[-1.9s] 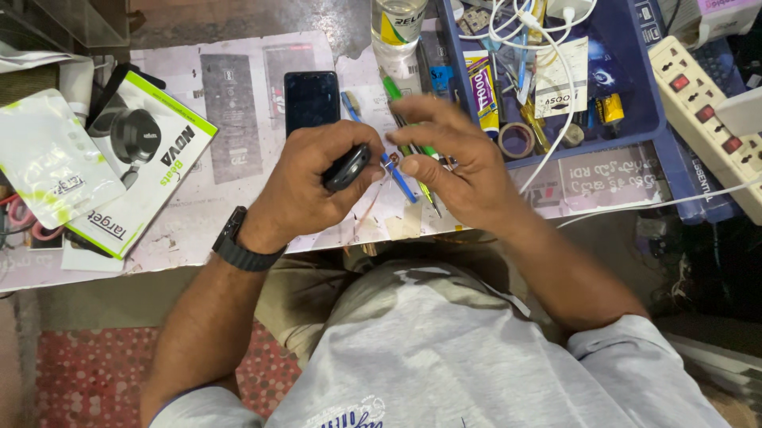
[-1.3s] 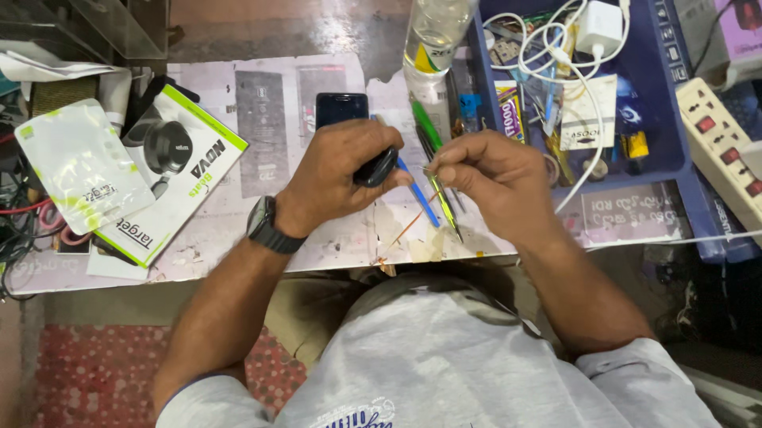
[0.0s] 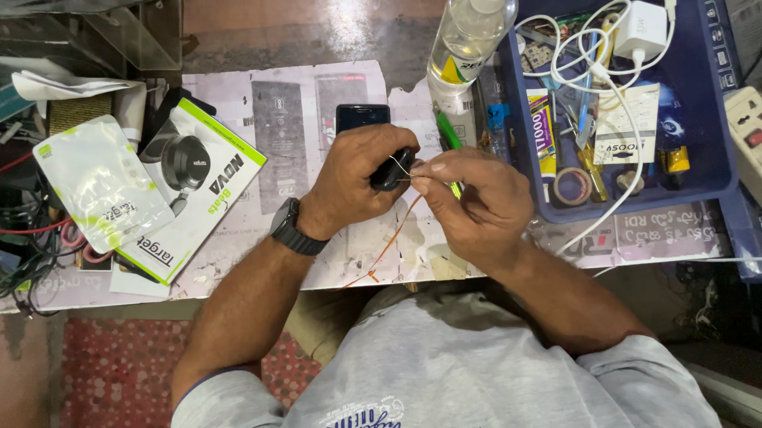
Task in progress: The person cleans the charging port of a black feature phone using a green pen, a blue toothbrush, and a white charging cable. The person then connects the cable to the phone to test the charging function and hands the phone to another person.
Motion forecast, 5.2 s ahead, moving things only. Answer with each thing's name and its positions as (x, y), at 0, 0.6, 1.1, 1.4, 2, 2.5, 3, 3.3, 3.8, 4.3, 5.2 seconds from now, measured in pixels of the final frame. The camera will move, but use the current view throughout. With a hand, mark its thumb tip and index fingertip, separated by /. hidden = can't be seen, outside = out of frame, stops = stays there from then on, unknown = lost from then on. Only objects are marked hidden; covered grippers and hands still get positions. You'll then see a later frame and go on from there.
thin orange wire: (411, 208) (411, 213) (415, 211) (421, 213) (424, 216) (423, 217) (424, 222) stops
right hand: (418, 183)/(441, 169) (413, 183)/(438, 177) (416, 180)/(437, 168) (421, 179)/(433, 160) (417, 177)/(439, 164) (414, 178)/(446, 179) (416, 176)/(450, 182) (412, 175)/(452, 174) (413, 175)/(453, 179) (411, 177)/(450, 183) (414, 173)/(455, 179)

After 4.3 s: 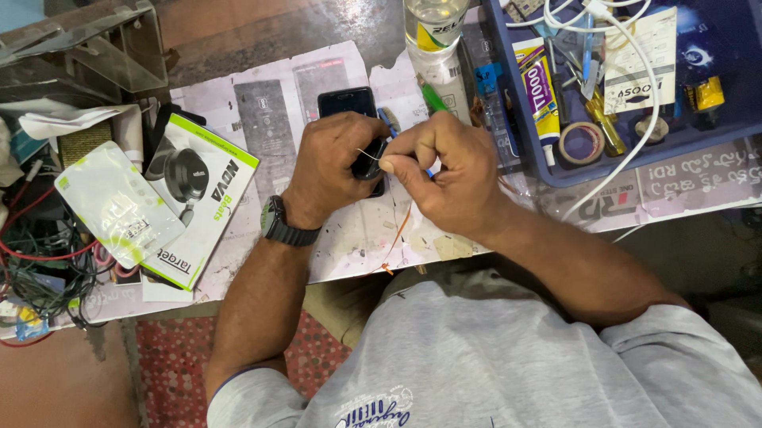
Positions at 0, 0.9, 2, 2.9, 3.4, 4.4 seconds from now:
black feature phone: (368, 159) (368, 155) (367, 154) (374, 143) (363, 160) (365, 161)
left hand: (389, 157)/(383, 133) (389, 150)/(381, 127) (390, 147)/(381, 125) (409, 157)/(371, 111) (388, 146)/(357, 141) (399, 137)/(357, 139)
right hand: (387, 159)/(428, 160) (391, 154)/(434, 154) (391, 163)/(435, 167) (414, 145)/(458, 154) (408, 157)/(449, 162) (405, 158)/(449, 170)

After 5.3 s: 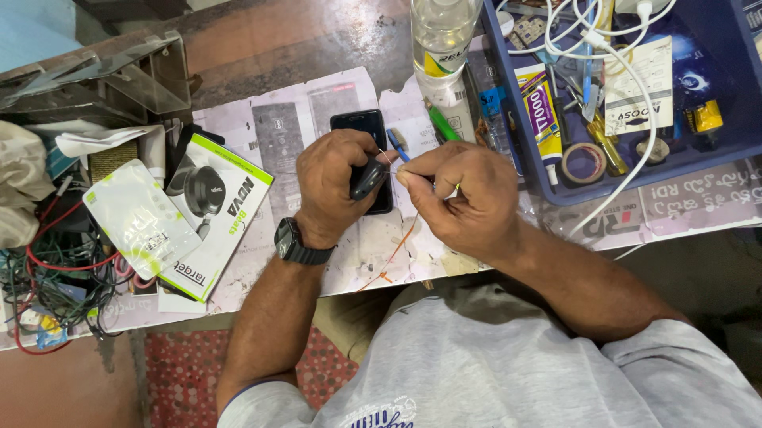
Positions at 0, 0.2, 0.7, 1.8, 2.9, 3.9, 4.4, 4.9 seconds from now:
black feature phone: (368, 178) (370, 178) (370, 178) (361, 181) (367, 178) (368, 175) (311, 152) (336, 158)
thin orange wire: (414, 221) (415, 221) (417, 221) (416, 219) (413, 226) (416, 223) (394, 333) hidden
left hand: (397, 154)/(360, 160) (399, 156)/(362, 159) (399, 156)/(362, 159) (390, 151)/(353, 164) (397, 154)/(358, 161) (391, 147)/(357, 161) (336, 141)/(310, 142) (353, 147)/(335, 142)
right hand: (402, 173)/(443, 185) (400, 173)/(438, 188) (404, 171)/(441, 180) (405, 174)/(449, 178) (398, 176)/(441, 188) (404, 172)/(442, 170) (405, 333)/(405, 321) (474, 185)/(465, 167)

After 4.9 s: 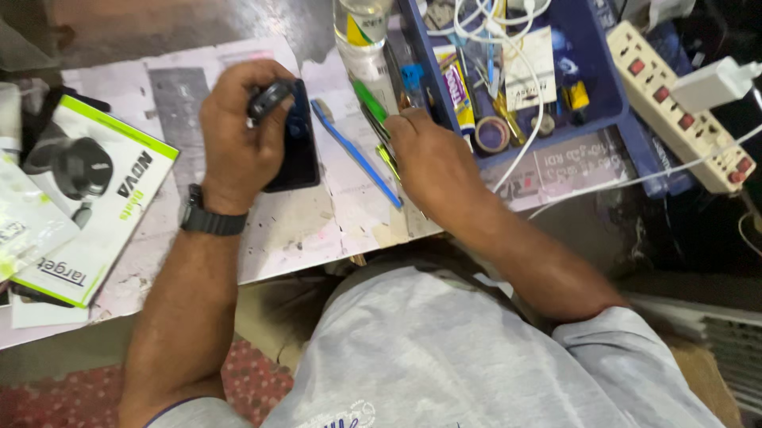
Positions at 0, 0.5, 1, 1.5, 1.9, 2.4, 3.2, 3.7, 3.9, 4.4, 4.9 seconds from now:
black feature phone: (269, 101) (272, 124) (289, 146) (300, 154) (305, 160) (308, 162) (306, 161) (308, 165) (311, 163) (316, 156) (325, 159)
green utility knife: (373, 107) (361, 109) (372, 151) (398, 148) (445, 167) (424, 177) (413, 173) (406, 195) (408, 196) (420, 179) (462, 149)
left hand: (287, 94)/(270, 82) (312, 116)/(286, 113) (316, 135)/(291, 128) (319, 141)/(295, 136) (322, 144)/(302, 136) (323, 149)/(304, 144) (325, 151)/(303, 146) (326, 152)/(305, 144) (327, 153)/(307, 145) (335, 156)/(333, 132) (341, 156)/(344, 134)
right hand: (399, 141)/(392, 125) (384, 129)/(365, 96) (411, 172)/(383, 143) (430, 166)/(402, 136) (435, 172)/(426, 150) (393, 182)/(381, 163) (380, 177)/(366, 163) (362, 184)/(350, 179) (365, 183)/(352, 175) (367, 173)/(361, 168) (402, 159)/(400, 149)

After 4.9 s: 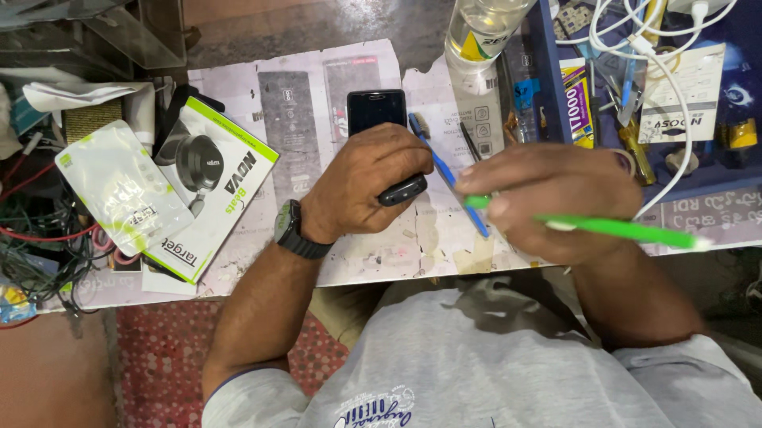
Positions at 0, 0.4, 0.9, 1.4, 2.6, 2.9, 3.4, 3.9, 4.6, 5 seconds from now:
black feature phone: (402, 190) (391, 185) (389, 182) (391, 178) (355, 157) (356, 153) (371, 165) (365, 171) (369, 172) (372, 169)
green utility knife: (580, 224) (546, 225) (507, 249) (492, 252) (554, 180) (548, 174) (551, 221) (492, 267) (472, 275) (480, 260)
left hand: (421, 187)/(427, 165) (432, 184)/(397, 149) (425, 169)/(389, 149) (427, 165)/(390, 146) (373, 122)/(353, 112) (326, 91)/(367, 109) (406, 147)/(375, 137) (416, 148)/(364, 136) (425, 148)/(365, 137) (424, 142)/(364, 136)
right hand: (495, 214)/(497, 207) (473, 218)/(472, 187) (442, 219)/(456, 193) (428, 216)/(444, 198) (485, 181)/(489, 156) (475, 164)/(482, 144) (474, 205)/(491, 176) (425, 229)/(443, 206) (411, 223)/(429, 214) (417, 215)/(427, 201)

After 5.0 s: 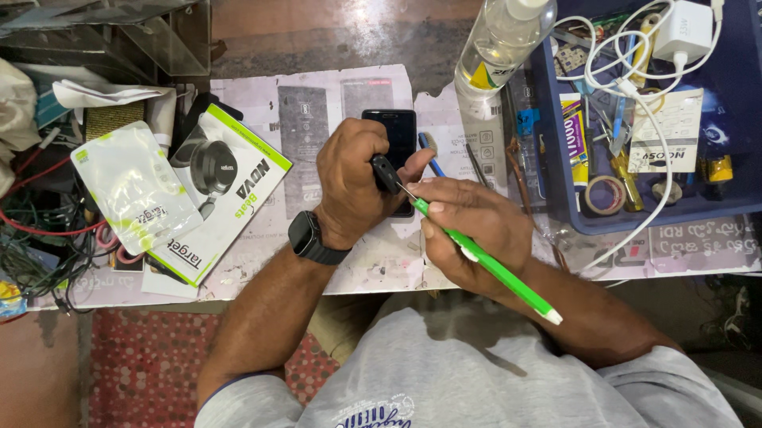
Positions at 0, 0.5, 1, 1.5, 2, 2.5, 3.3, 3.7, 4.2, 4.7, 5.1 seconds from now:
green utility knife: (485, 259) (477, 275) (488, 268) (485, 269) (487, 262) (490, 262) (483, 266) stops
left hand: (434, 154)/(382, 143) (434, 160)/(380, 148) (436, 166)/(378, 147) stops
right hand: (427, 218)/(437, 203) (422, 229)/(437, 221) (433, 231)/(450, 214) (426, 227)/(444, 214) (431, 227)/(442, 211) (433, 224)/(447, 212) (425, 229)/(441, 221) stops

